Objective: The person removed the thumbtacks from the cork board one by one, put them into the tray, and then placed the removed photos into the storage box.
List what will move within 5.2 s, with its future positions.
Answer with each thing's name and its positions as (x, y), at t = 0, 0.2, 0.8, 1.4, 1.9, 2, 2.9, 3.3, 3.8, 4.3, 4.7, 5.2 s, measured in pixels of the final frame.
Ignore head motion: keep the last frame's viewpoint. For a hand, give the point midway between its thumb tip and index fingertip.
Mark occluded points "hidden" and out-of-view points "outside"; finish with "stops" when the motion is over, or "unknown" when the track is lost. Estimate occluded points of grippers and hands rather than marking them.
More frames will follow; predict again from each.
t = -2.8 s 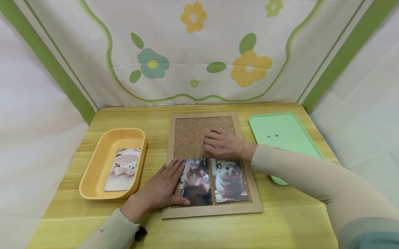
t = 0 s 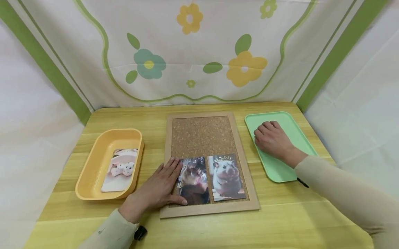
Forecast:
dark photo of a brown hamster: (192, 181) (192, 181) (192, 181) (192, 181) (192, 181) (192, 181) (193, 181) (193, 180) (190, 177) (186, 173) (186, 173) (184, 170)
right hand: (259, 135) (246, 140) (205, 168) (200, 174) stops

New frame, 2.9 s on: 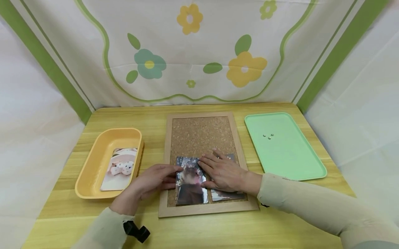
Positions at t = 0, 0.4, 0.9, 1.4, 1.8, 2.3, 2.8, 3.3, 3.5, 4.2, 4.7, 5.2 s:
dark photo of a brown hamster: (191, 181) (192, 180) (189, 177) (185, 173) (185, 172) (183, 170) (169, 168) (135, 158) (119, 155) (104, 163) (111, 166) (115, 166)
left hand: (180, 170) (184, 174) (182, 175) (179, 171) (177, 169) (175, 168) (161, 165) (123, 156) (107, 153) (92, 159) (101, 162) (108, 163)

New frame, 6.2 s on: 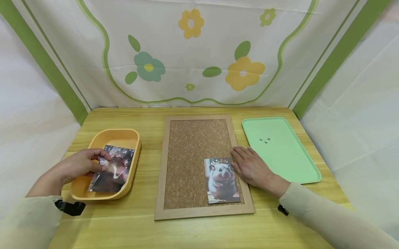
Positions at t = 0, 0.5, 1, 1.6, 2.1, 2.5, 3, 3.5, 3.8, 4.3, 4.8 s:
left hand: (107, 166) (110, 166) (108, 165) (104, 165) (104, 162) (113, 159) (150, 157) (191, 166) (203, 169) (211, 175) (211, 178)

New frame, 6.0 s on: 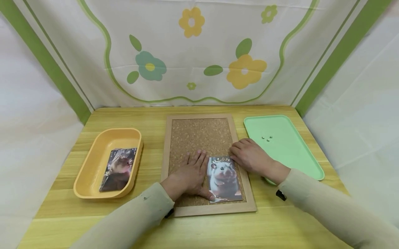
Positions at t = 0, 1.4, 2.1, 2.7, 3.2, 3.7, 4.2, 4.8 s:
right hand: (231, 155) (219, 158) stops

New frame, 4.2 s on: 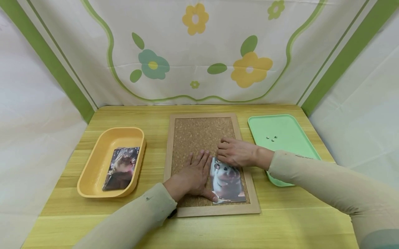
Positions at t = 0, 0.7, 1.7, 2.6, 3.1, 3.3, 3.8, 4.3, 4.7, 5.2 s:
right hand: (220, 160) (222, 159) (222, 159) (221, 159) (221, 159) (221, 159) (223, 157) (227, 150) (240, 141) (267, 133)

